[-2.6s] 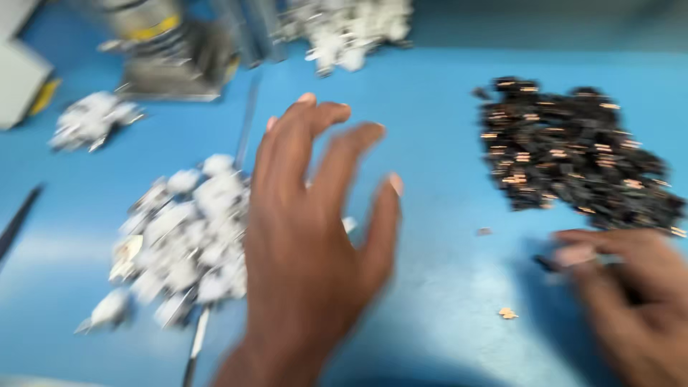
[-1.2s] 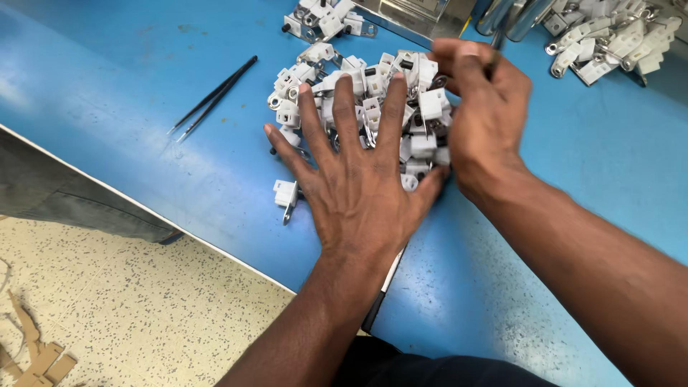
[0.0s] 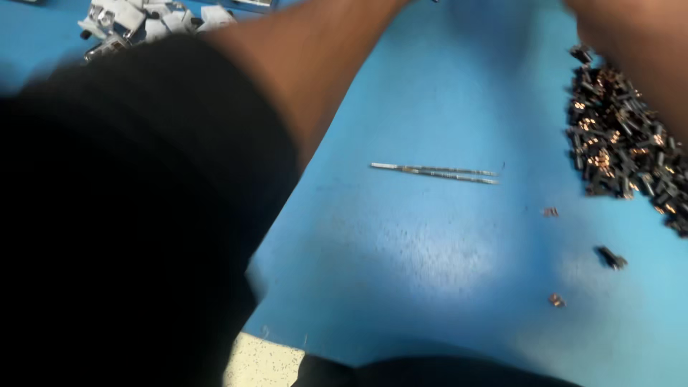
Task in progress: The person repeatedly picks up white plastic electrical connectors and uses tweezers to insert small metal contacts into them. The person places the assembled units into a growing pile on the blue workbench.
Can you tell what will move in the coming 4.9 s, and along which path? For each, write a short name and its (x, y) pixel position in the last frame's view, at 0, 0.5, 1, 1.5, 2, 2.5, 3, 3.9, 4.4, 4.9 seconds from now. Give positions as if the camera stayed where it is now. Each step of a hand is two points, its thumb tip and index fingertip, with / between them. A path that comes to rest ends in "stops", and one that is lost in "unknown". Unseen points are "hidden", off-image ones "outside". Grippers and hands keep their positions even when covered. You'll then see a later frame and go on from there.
silver metal tweezers: (434, 172) (434, 172) (434, 172) (434, 172) (434, 172) (434, 172) (425, 242) (562, 242) (642, 242) (672, 255)
pile of empty white connector housings: hidden hidden (467, 67) (447, 112) (444, 199) (406, 209) stops
white connector with metal tab: hidden hidden hidden hidden (468, 58) (473, 53) (486, 113) (439, 88) stops
white connector with metal tab: hidden hidden hidden hidden hidden hidden hidden hidden (535, 233) (607, 255)
black plunger with copper contact: (611, 258) (611, 258) (611, 258) (611, 258) (611, 258) (611, 258) (611, 258) (587, 242) (576, 235) (654, 241)

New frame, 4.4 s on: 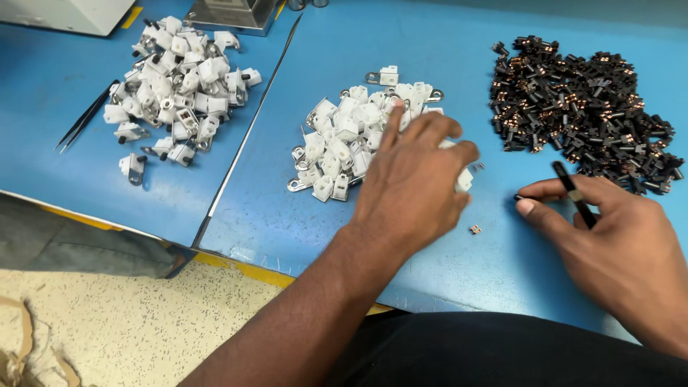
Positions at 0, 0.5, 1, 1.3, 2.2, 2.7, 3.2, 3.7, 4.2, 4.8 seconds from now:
silver metal tweezers: (575, 197) (594, 187) (624, 171) (614, 166) (586, 152) (539, 123) (554, 151) (566, 206) (637, 150) (624, 151)
white connector with metal tab: (463, 178) (465, 150) (337, 173) (377, 175) (331, 179) (344, 159) (223, 149) (199, 140) stops
white connector with metal tab: hidden hidden hidden hidden hidden hidden (471, 158) (455, 211) (437, 216) (435, 186)
black plunger with copper contact: (520, 198) (565, 181) (443, 183) (479, 167) (402, 181) hidden hidden hidden hidden hidden
left hand: (465, 194)/(472, 157) (490, 149)/(498, 148) (394, 203)/(421, 152) (436, 197)/(446, 129) (405, 202)/(407, 118) (404, 191)/(413, 97) (247, 161)/(244, 153) (414, 207)/(407, 193) (421, 229)/(420, 215) (422, 196)/(423, 189)
right hand: (526, 211)/(533, 201) (587, 175)/(579, 192) (458, 187)/(475, 190) (490, 172)/(507, 169) (554, 95)/(527, 91) (419, 95)/(433, 89) (482, 168)/(501, 151) (485, 217)/(495, 185) (563, 173)/(571, 163) (538, 153)/(541, 150)

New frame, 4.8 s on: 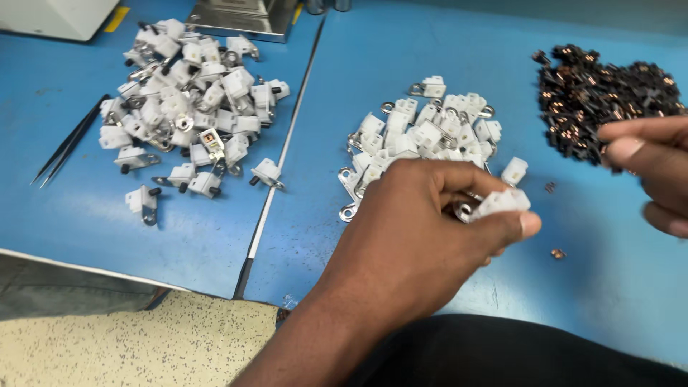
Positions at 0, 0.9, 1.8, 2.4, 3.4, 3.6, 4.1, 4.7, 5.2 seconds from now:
silver metal tweezers: (659, 158) (650, 165) (596, 150) (641, 184) (603, 132) (593, 131) (603, 131) (623, 129) (627, 145)
white connector with metal tab: (499, 204) (490, 163) (510, 188) (405, 189) (259, 151) stops
white connector with metal tab: (514, 171) (514, 171) (514, 171) (514, 171) (544, 158) (516, 152) (531, 181) (529, 197) (498, 201)
black plunger with copper contact: (604, 148) (510, 156) hidden hidden hidden hidden hidden hidden hidden
black plunger with copper contact: hidden hidden hidden hidden hidden hidden (550, 160) (550, 192) (444, 174)
left hand: (533, 227)/(509, 213) (527, 183)/(503, 167) (552, 210)/(523, 199) (428, 192)/(427, 178) (543, 168)/(522, 148) (541, 168)/(513, 159) (564, 201)/(545, 190) (546, 222)/(530, 213) (516, 221)/(501, 219)
right hand: (595, 164)/(592, 159) (598, 141)/(577, 139) (644, 133)/(577, 123) (674, 176)/(645, 169) (569, 153)/(592, 144) (564, 153)/(587, 139) (586, 158)/(563, 146) outside/(620, 93) (608, 155)/(556, 158)

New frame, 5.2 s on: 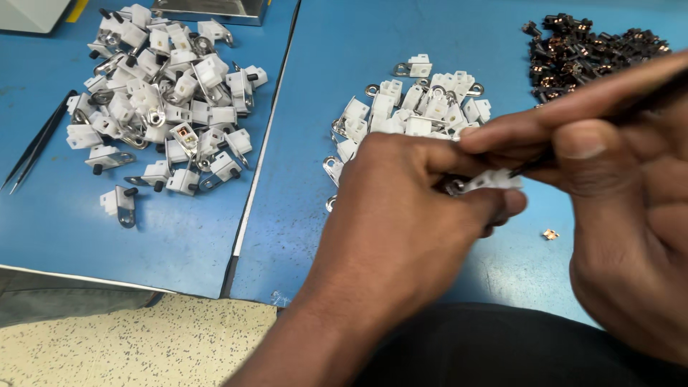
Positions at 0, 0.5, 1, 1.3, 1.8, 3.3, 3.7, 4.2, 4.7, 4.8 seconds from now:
silver metal tweezers: (623, 116) (573, 123) (638, 202) (622, 138) (648, 192) outside outside (674, 191) (658, 180) (655, 178)
white connector with metal tab: (489, 183) (274, 129) stops
white connector with metal tab: (503, 182) (503, 182) (512, 169) (518, 160) (509, 196) (477, 213) (470, 214) (467, 191) (508, 183) (499, 178)
black plunger with copper contact: (437, 158) (353, 147) (285, 139) stops
black plunger with copper contact: hidden hidden hidden hidden hidden (549, 167) (542, 179) (573, 170) (545, 153) (519, 158)
left hand: (509, 203)/(493, 201) (310, 142)/(288, 110) (512, 189)/(505, 176) (575, 177)/(514, 180) (571, 194)/(534, 212) (535, 162)/(534, 177) (526, 160)/(529, 171) (522, 189)/(498, 207) (540, 198)/(508, 193) (521, 196)/(493, 198)
right hand: (603, 128)/(549, 134) (544, 137)/(550, 126) (578, 194)/(589, 180) (579, 154)/(592, 141) (562, 199)/(557, 185) (568, 185)/(576, 155) (560, 181)/(546, 160) (585, 175)/(578, 174) (577, 160)/(574, 144) (555, 176)/(554, 156)

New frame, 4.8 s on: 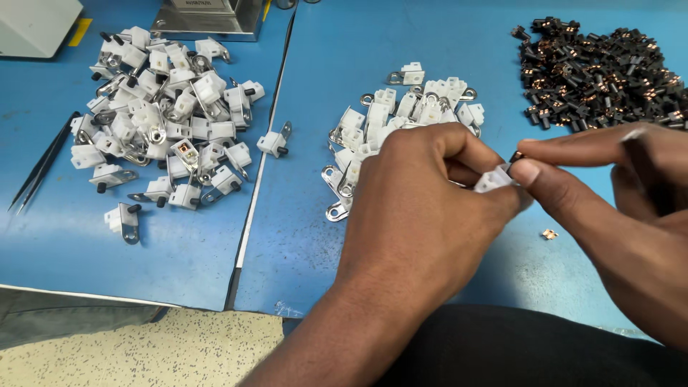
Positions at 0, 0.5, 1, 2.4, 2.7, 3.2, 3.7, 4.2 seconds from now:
silver metal tweezers: (649, 174) (633, 137) (621, 121) (563, 84) (635, 42) (564, 178) (561, 124) (599, 85)
white connector with metal tab: (496, 181) (498, 182) (501, 189) (264, 177) stops
white connector with metal tab: hidden hidden hidden (424, 223) (453, 196) (469, 202) (481, 193) (323, 179)
black plunger with copper contact: (515, 160) (514, 174) hidden hidden hidden hidden hidden hidden
black plunger with copper contact: hidden hidden hidden hidden (539, 87) (480, 189) (496, 182) hidden
left hand: (518, 197)/(491, 200) (522, 204)/(502, 196) (527, 213)/(503, 199) (464, 229)/(438, 219) (485, 209)/(462, 190) (502, 213)/(476, 197) (515, 212)/(486, 201) (335, 196)/(322, 180)
right hand: (551, 176)/(549, 157) (671, 60)/(618, 51) (586, 117)/(510, 118) (542, 115)/(547, 100) (541, 98)/(537, 88) (530, 178)/(514, 171) (562, 62)/(509, 77) (570, 100)/(567, 93)

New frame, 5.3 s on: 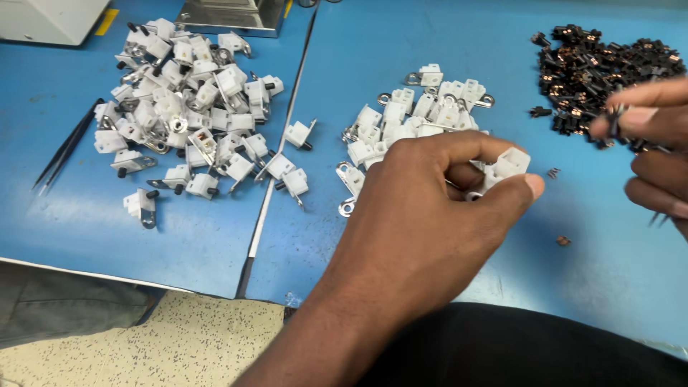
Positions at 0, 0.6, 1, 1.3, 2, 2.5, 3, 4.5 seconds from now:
silver metal tweezers: (660, 215) (662, 126) (594, 131) (597, 131) (558, 107) (559, 153) (604, 134) (637, 153)
white connector with metal tab: (505, 169) (491, 191) (494, 188) (498, 180) (282, 157) hidden hidden (329, 161)
black plunger with copper contact: (614, 120) (510, 183) (515, 181) hidden hidden hidden hidden (344, 159)
black plunger with copper contact: (540, 112) (540, 112) (540, 112) (540, 112) (540, 112) (540, 112) (540, 112) (536, 160)
left hand: (527, 190)/(508, 171) (522, 210)/(499, 191) (530, 207)/(512, 191) (530, 204)/(510, 195) (306, 166)/(282, 136) (378, 199)/(366, 173) (395, 190)/(389, 164) (512, 175)/(501, 176)
right hand: (626, 124)/(600, 113) (576, 149)/(550, 143) (649, 74)/(574, 88) (639, 40)/(537, 96) (537, 124)/(536, 108) (520, 170)/(527, 157) (554, 149)/(561, 133) (534, 165)/(541, 157)

